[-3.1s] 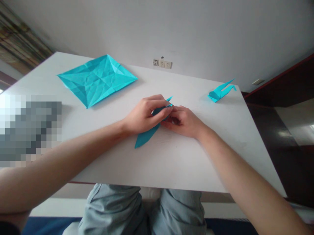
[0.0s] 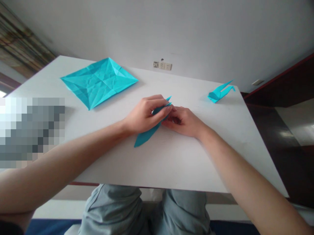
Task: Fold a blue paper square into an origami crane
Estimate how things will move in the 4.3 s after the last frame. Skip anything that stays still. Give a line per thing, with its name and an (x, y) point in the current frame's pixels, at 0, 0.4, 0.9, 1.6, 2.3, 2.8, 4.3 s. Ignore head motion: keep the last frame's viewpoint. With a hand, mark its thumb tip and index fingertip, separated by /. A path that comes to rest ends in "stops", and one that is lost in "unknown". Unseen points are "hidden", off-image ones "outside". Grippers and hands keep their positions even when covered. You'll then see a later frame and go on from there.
partly folded blue paper crane: (154, 124) (156, 124) (159, 123) (163, 120) (164, 117) (171, 102) (171, 97)
left hand: (170, 109)/(167, 117) (172, 107)/(170, 116) (179, 109)/(173, 109) (176, 106)/(168, 94) (161, 78)/(153, 78) (162, 100)/(164, 101) (176, 101)/(161, 105)
right hand: (160, 123)/(168, 125) (159, 124)/(167, 121) (164, 119)/(167, 119) (165, 118)/(173, 119) (163, 115)/(173, 118) (176, 98)/(176, 103) (167, 107)/(174, 110)

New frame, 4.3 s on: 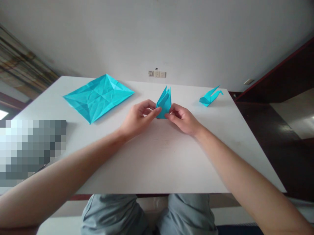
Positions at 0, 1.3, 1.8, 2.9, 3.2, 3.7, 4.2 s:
left hand: (169, 110)/(156, 113) (164, 111)/(150, 107) (170, 118)/(160, 113) (168, 112)/(160, 113) (168, 113)/(158, 113) (165, 112)/(153, 107) (165, 111)/(154, 108)
right hand: (161, 116)/(169, 117) (163, 117)/(167, 115) (162, 117)/(164, 114) (163, 113)/(166, 109) (163, 115)/(168, 109) (162, 113)/(173, 106) (165, 112)/(170, 109)

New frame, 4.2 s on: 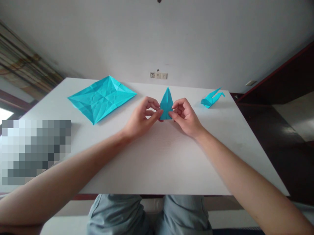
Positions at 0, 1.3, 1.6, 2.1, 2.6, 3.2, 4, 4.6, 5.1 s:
partly folded blue paper crane: (167, 106) (165, 109) (165, 110) (165, 110) (166, 110) (165, 111) (165, 113) stops
left hand: (167, 112)/(156, 109) (167, 117)/(159, 115) (167, 118)/(160, 116) (169, 119)/(159, 116) (170, 120)/(160, 117) (170, 121)/(159, 118) (168, 122)/(159, 120) stops
right hand: (167, 113)/(172, 110) (164, 117)/(167, 116) (164, 118)/(166, 117) (165, 118)/(167, 117) (166, 120)/(166, 118) (165, 121)/(167, 119) (166, 123)/(167, 121) stops

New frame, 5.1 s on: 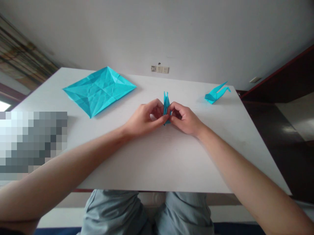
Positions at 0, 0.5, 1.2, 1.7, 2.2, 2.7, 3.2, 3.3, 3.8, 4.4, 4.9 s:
partly folded blue paper crane: (166, 109) (166, 109) (166, 109) (166, 109) (166, 109) (167, 109) (167, 106) (168, 105) (167, 101) stops
left hand: (169, 118)/(161, 116) (168, 118)/(161, 116) (168, 119)/(161, 116) (168, 119)/(161, 117) (168, 119)/(161, 117) (168, 119)/(161, 117) (168, 115)/(159, 113) (169, 112)/(159, 111) (166, 107)/(159, 98) (165, 105)/(162, 105) (167, 109)/(158, 101)
right hand: (167, 120)/(169, 117) (168, 119)/(169, 117) (168, 120)/(169, 117) (168, 120)/(169, 117) (168, 120)/(170, 117) (168, 120)/(169, 117) (165, 115)/(168, 113) (165, 113)/(168, 109) (166, 110)/(172, 104) (170, 107)/(168, 107) (168, 110)/(173, 93)

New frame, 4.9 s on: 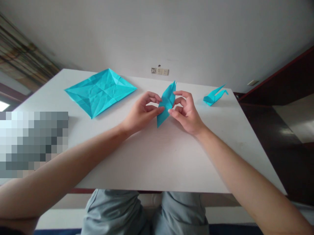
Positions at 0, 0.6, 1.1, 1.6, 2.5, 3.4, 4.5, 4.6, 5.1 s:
partly folded blue paper crane: (167, 104) (165, 104) (165, 105) (167, 106) (167, 104) (166, 111) (163, 110) (162, 110) (164, 112)
left hand: (167, 111)/(158, 102) (168, 107)/(160, 104) (170, 108)/(161, 102) (170, 110)/(160, 104) (169, 112)/(161, 95) (174, 107)/(164, 112) (168, 103)/(159, 109) (168, 103)/(159, 109) (168, 107)/(162, 110)
right hand: (167, 112)/(173, 96) (167, 114)/(173, 90) (166, 113)/(168, 91) (169, 111)/(178, 86) (166, 113)/(169, 99) (175, 104)/(175, 100) (174, 105)/(180, 104) (174, 106)/(179, 105) (176, 99)/(182, 99)

